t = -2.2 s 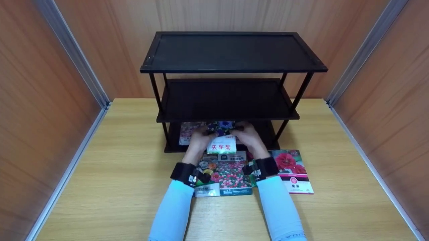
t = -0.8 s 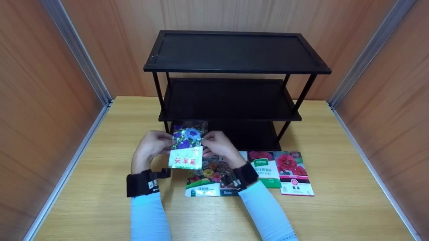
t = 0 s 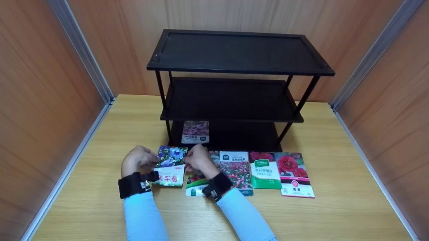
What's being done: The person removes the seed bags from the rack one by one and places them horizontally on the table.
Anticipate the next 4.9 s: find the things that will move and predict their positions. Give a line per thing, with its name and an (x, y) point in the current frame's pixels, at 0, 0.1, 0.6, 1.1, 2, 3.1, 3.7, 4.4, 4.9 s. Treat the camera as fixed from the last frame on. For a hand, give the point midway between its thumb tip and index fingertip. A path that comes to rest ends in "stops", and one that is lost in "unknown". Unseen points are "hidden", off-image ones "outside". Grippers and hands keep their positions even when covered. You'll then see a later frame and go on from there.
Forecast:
blue cornflower seed packet: (170, 165) (171, 166) (172, 168) (174, 168) (174, 169) (182, 176) stops
left hand: (156, 161) (156, 162) (156, 163) (158, 163) (160, 164) (188, 131) (194, 120) (193, 122) unknown
right hand: (180, 161) (181, 161) (182, 163) (184, 163) (185, 161) (202, 128) (209, 119) (202, 122) unknown

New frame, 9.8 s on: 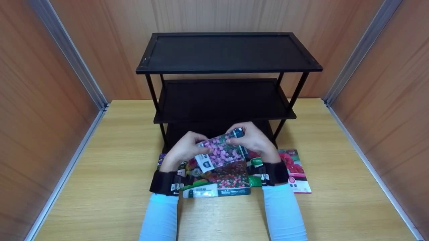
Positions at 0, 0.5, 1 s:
pink cosmos seed packet: (221, 151) (223, 139) hidden
right hand: (224, 139) (232, 129) unknown

